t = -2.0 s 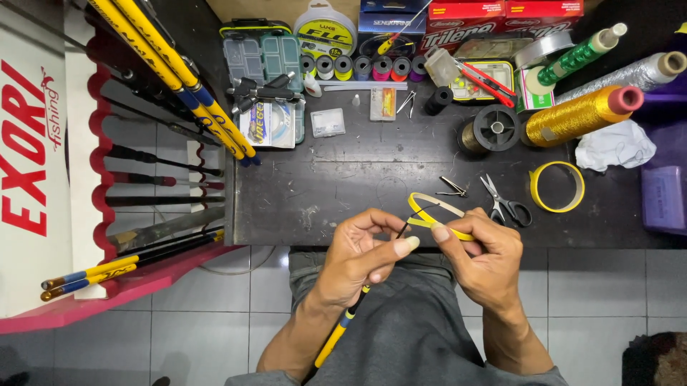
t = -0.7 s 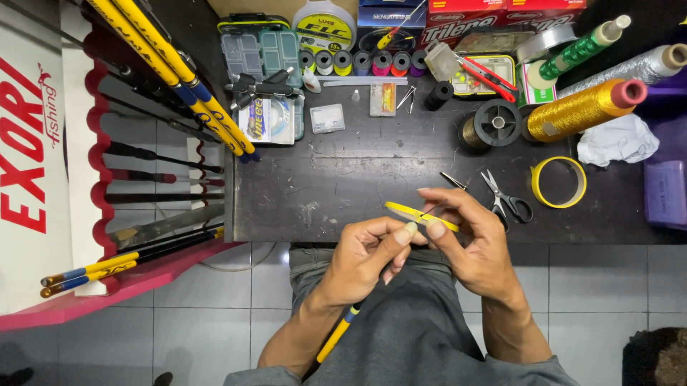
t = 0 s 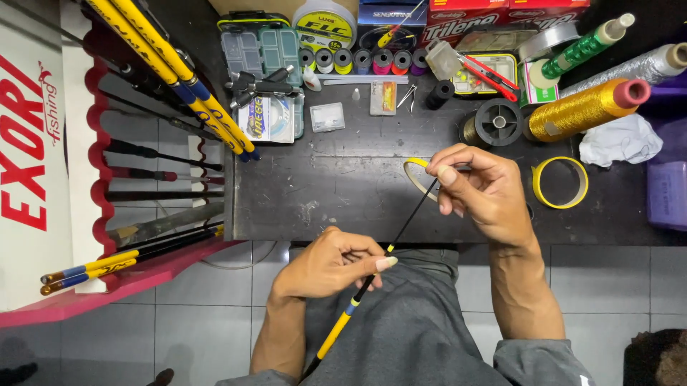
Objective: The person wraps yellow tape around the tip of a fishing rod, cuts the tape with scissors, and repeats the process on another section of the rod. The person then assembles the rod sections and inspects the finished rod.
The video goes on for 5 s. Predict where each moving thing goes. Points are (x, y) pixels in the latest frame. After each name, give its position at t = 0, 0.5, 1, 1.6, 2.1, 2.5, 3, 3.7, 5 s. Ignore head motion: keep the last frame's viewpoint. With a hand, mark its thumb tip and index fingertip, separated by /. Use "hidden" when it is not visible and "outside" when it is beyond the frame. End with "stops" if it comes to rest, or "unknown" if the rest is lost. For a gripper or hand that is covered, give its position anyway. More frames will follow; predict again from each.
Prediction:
yellow, blue and black fishing rod: (352, 307) (350, 316) (349, 317) (349, 318) (349, 317) (349, 317) (343, 311) stops
thin yellow tape roll: (427, 178) (400, 219) (402, 211) (401, 213) (398, 210) (413, 189) (432, 216) (427, 216) (424, 222)
left hand: (387, 263)/(385, 272) (401, 253)/(405, 256) (398, 248)/(406, 254) (395, 243)/(413, 253) (395, 242)/(407, 259) (419, 259)/(407, 245) (397, 227)/(397, 221) (390, 229)/(408, 239) (406, 223)/(405, 224)
right hand: (444, 168)/(436, 174) (415, 223)/(410, 224) (417, 222)/(412, 226) (419, 219)/(411, 227) (416, 219)/(410, 227) (432, 202)/(424, 206) (427, 222)/(429, 238) (423, 220)/(423, 237) (503, 217)/(515, 196)

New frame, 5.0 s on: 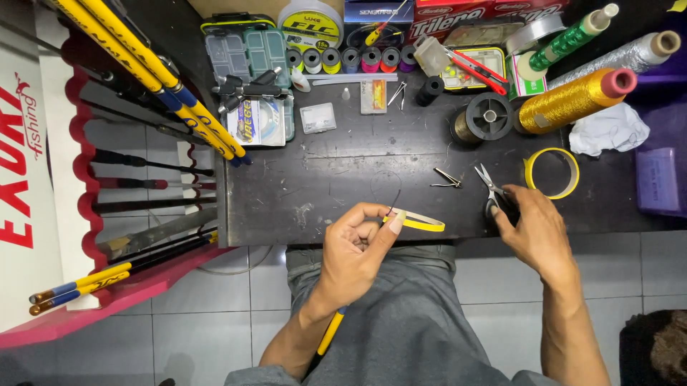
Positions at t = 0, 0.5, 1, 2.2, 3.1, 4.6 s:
yellow, blue and black fishing rod: (337, 318) (339, 308) (343, 311) (347, 298) (351, 300) (356, 302)
thin yellow tape roll: (416, 221) (418, 218) (429, 222) (419, 207) (494, 190) (491, 192)
black-handled scissors: (495, 193) (501, 193) (468, 202) (497, 195) (490, 199) (490, 199)
left hand: (398, 222)/(398, 223) (402, 215)/(397, 220) (414, 224)/(408, 222) (407, 209)/(402, 211) (404, 212)/(390, 180) (394, 257)/(394, 272)
right hand: (495, 211)/(506, 189) (518, 215)/(510, 178) (506, 213)/(455, 186) (502, 217)/(512, 192) (476, 207)/(477, 200) (439, 174)/(437, 181)

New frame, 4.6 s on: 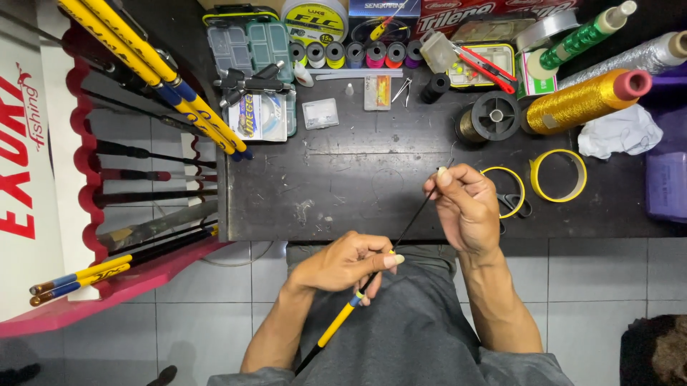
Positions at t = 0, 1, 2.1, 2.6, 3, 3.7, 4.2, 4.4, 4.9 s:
yellow, blue and black fishing rod: (354, 302) (347, 313) (351, 288) (355, 252) (381, 228) (439, 194) (389, 100) (374, 93) (371, 73)
left hand: (394, 258)/(394, 274) (399, 242)/(415, 248) (391, 204)/(405, 209) (410, 120)/(433, 121) (374, 169)/(403, 178) (323, 256)/(292, 268) (307, 234)/(278, 260) (298, 236)/(281, 259) (290, 240)/(288, 253)
right hand: (443, 174)/(441, 182) (424, 222)/(419, 226) (420, 201)/(405, 192) (320, 316)/(317, 318) (359, 245)/(352, 259) (546, 157)/(474, 165) (281, 111)/(278, 92) (269, 96)/(261, 71) (269, 84)/(260, 74)

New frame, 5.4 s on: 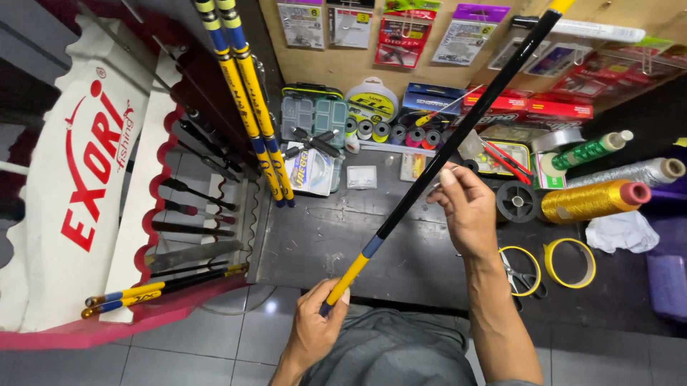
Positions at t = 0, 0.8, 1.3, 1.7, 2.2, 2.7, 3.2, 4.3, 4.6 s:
yellow, blue and black fishing rod: (442, 158) (512, 173) (527, 183) (531, 183) (536, 184) (541, 187) (541, 190) stops
black and metal reel seat: (440, 189) (481, 234) (495, 232) (510, 225) (525, 228) (528, 231) (528, 233) (532, 236) (533, 237)
left hand: (346, 294)/(350, 285) (432, 283)/(427, 253) (448, 273)/(456, 248) (454, 265)/(469, 241) (456, 255)/(481, 252) (460, 264)/(477, 274) (462, 267)/(479, 277) stops
right hand: (446, 175)/(442, 180) (494, 230)/(479, 202) (489, 244)/(474, 221) (502, 234)/(486, 213) (534, 222)/(512, 198) (538, 221)/(519, 195) (541, 222)/(521, 196) (548, 227)/(526, 198) (550, 227)/(526, 197)

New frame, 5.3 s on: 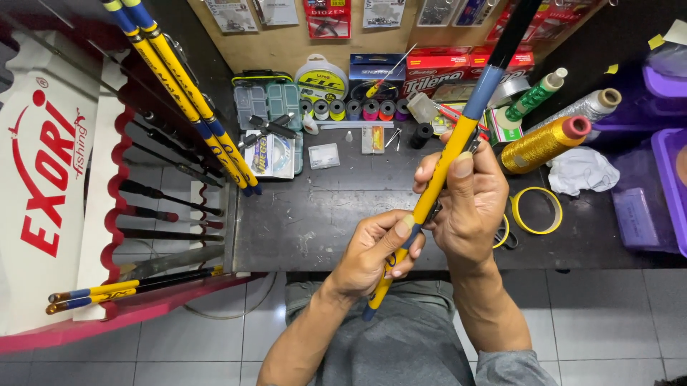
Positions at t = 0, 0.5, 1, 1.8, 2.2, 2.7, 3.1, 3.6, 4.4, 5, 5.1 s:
yellow, blue and black fishing rod: (463, 129) (464, 130) (468, 131) (471, 132) (480, 142) (472, 153) (462, 157) (416, 146) stops
black and metal reel seat: (455, 172) (457, 173) (459, 173) (463, 173) (488, 159) (484, 164) (448, 161) (405, 157) (406, 149) stops
left hand: (408, 222)/(428, 226) (410, 223)/(429, 227) (411, 225)/(433, 225) (414, 226)/(434, 228) (421, 240)/(443, 237) (444, 237)/(448, 218) (455, 234)/(460, 214) (431, 194)/(418, 181) (433, 190)/(428, 163) (429, 191)/(431, 151) (430, 192)/(432, 152)
right hand: (466, 157)/(447, 137) (467, 160)/(448, 139) (469, 161)/(451, 141) (474, 159)/(454, 142) (480, 172)/(456, 159) (480, 183)/(449, 174) (477, 182)/(434, 167) (406, 255)/(409, 233) (413, 249)/(400, 235) stops

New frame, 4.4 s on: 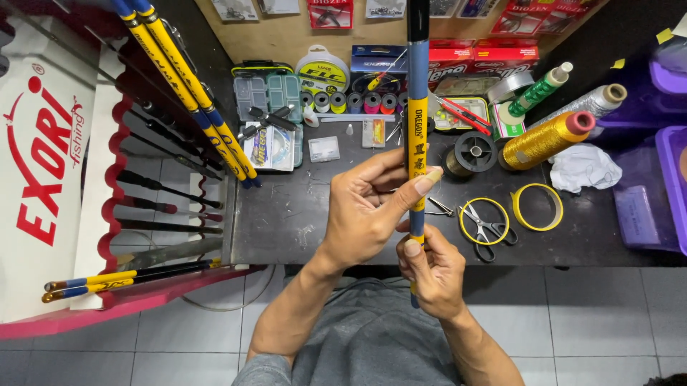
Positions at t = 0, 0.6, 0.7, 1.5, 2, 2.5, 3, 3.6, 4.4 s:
yellow, blue and black fishing rod: (418, 137) (417, 138) (416, 137) (416, 138) (416, 139) (390, 150) (395, 149) stops
black and metal reel seat: (406, 142) (404, 142) (404, 141) (404, 142) (405, 143) (406, 166) (411, 159) stops
left hand: (432, 182)/(428, 156) (428, 184)/(431, 144) (429, 185)/(432, 145) (431, 184)/(432, 149) (431, 184)/(431, 149) (397, 204)/(421, 177) (399, 198)/(424, 173) (393, 191)/(420, 165) (394, 194)/(421, 165)
right hand: (411, 243)/(398, 229) (408, 243)/(396, 229) (409, 244)/(395, 230) (407, 246)/(395, 233) (406, 247)/(394, 232) (398, 271)/(388, 243) (399, 266)/(391, 237) stops

